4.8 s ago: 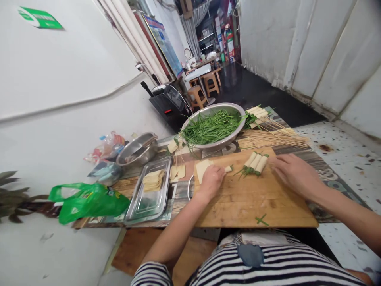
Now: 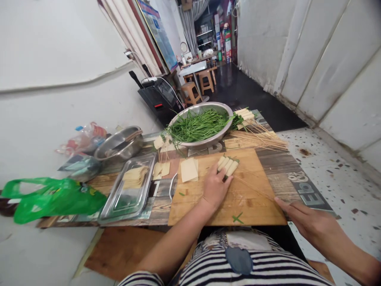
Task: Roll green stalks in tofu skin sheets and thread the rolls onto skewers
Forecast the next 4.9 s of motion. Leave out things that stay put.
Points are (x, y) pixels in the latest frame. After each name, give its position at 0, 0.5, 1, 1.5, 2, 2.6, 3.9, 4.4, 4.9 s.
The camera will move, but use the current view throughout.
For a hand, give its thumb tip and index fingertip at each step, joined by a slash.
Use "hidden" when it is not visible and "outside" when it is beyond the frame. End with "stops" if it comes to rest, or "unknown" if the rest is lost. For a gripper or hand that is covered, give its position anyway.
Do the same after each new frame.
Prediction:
bamboo skewer: (259, 191) (257, 190) (256, 188) (252, 185) (249, 184) (248, 184) hidden (246, 182) (239, 178)

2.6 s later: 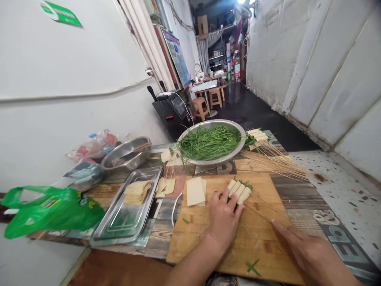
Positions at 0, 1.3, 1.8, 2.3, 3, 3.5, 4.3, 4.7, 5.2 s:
skewer of tofu skin rolls: (240, 191) (242, 192) (241, 192) (242, 192) (239, 190) (173, 182) (167, 155) stops
single tofu skin roll: (230, 186) (230, 185) (230, 185) (230, 185) (229, 186) (157, 184) hidden hidden hidden
bamboo skewer: (262, 216) hidden (259, 212) (252, 208) (258, 209) (186, 199) hidden hidden hidden
tofu skin sheet: (195, 191) (195, 191) (195, 191) (195, 191) (195, 191) (195, 191) (202, 191) (197, 188) (216, 166)
left hand: (242, 206)/(240, 198) (242, 205)/(240, 196) (241, 204)/(239, 196) (241, 203)/(238, 196) (207, 204)/(211, 196) (191, 235)/(201, 229) (179, 243)/(190, 241) (195, 242)/(204, 238) (202, 220)/(210, 215)

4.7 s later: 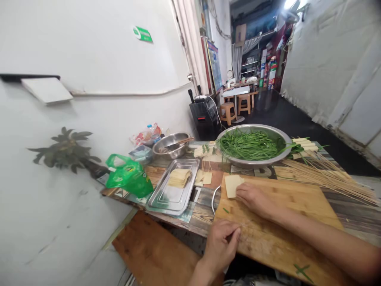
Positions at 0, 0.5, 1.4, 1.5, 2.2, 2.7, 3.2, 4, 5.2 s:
tofu skin sheet: (233, 186) (257, 168) (278, 210) stops
small bunch of green stalks: hidden hidden hidden hidden (258, 142) (259, 135) (257, 129) (255, 129) (259, 133)
left hand: (239, 231)/(247, 231) (246, 214)/(252, 212) (279, 243)/(275, 222) (279, 242)/(275, 222) (277, 236)/(275, 222) (251, 151)/(254, 140) (253, 131)/(253, 135) (255, 128)/(260, 129) (264, 132)/(263, 136)
right hand: (237, 195)/(237, 202) (262, 156)/(261, 161) (252, 150)/(250, 148) (251, 150)/(250, 148) (259, 143)/(261, 145) (264, 136)/(270, 137) (262, 131)/(260, 132) (252, 128)/(259, 128) (265, 131)/(260, 133)

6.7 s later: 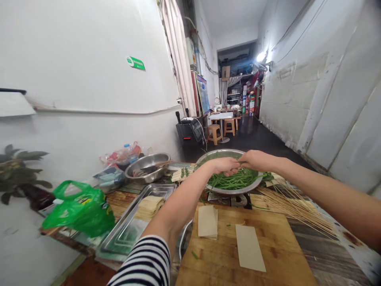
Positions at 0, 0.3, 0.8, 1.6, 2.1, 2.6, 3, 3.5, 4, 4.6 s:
tofu skin sheet: (249, 247) (249, 247) (249, 247) (249, 247) (249, 247) (249, 247) (249, 247) (248, 240) (247, 238) (247, 237)
small bunch of green stalks: (237, 166) (239, 167) (238, 167) (241, 219) (250, 235) (252, 252) (255, 254) (249, 255) (248, 257) hidden
left hand: (243, 167)/(240, 169) (236, 167)/(233, 173) (231, 158)/(238, 162) (248, 219)/(243, 224) (251, 239)/(251, 242) (251, 256)/(254, 257) (250, 256)/(250, 261) (245, 257)/(250, 260) (250, 268)/(243, 263) (243, 252)/(250, 253)
right hand: (242, 166)/(240, 167) (247, 164)/(250, 170) (241, 168)/(239, 173) (243, 222)/(236, 211) (254, 238)/(247, 235) (257, 253)/(249, 253) (257, 263)/(249, 251) (258, 265)/(256, 268) (255, 264)/(257, 271) (250, 250)/(253, 260)

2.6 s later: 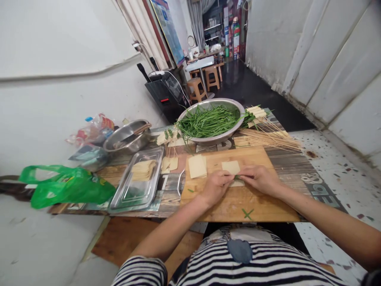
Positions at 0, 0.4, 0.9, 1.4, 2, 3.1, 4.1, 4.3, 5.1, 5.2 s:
left hand: (234, 180)/(238, 180) (234, 180)/(235, 183) (230, 181)/(234, 183) (235, 187)/(230, 186) (229, 179)/(235, 178) (233, 180)/(232, 179) (231, 177)/(232, 175) (230, 178)/(231, 177) (228, 174)/(230, 175) (228, 173)/(229, 176)
right hand: (240, 177)/(234, 179) (239, 182)/(234, 178) (240, 184)/(240, 186) (238, 184)/(240, 187) (234, 177)/(237, 182) unknown

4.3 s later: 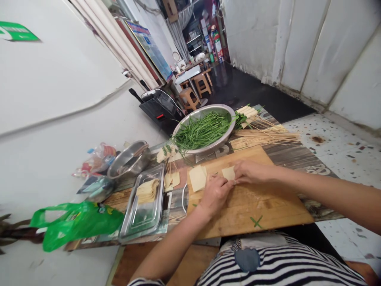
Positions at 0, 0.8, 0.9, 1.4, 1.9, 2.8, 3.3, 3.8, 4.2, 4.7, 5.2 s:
tofu skin sheet: (229, 174) (229, 173) (230, 173) (229, 172) (229, 170) (227, 162) (232, 164) stops
bamboo skewer: hidden hidden hidden hidden hidden hidden hidden (256, 131) (256, 173) (253, 178) (253, 178)
left hand: (233, 185)/(234, 183) (230, 181)/(233, 181) (230, 180)/(232, 182) (232, 178)/(233, 178) (231, 175)/(232, 176) (230, 169)/(230, 167) (231, 167)/(232, 167) (232, 165)/(232, 168) (232, 165)/(232, 167) (233, 165)/(233, 168) (233, 164)/(231, 170)
right hand: (233, 182)/(240, 185) (235, 178)/(241, 181) (236, 179)/(239, 181) (233, 177)/(239, 181) (233, 172)/(238, 177) (228, 168)/(235, 169) (263, 141)/(263, 143) (263, 138)/(263, 138) (270, 182)/(264, 181) (268, 191)/(260, 189) (266, 189)/(259, 187)

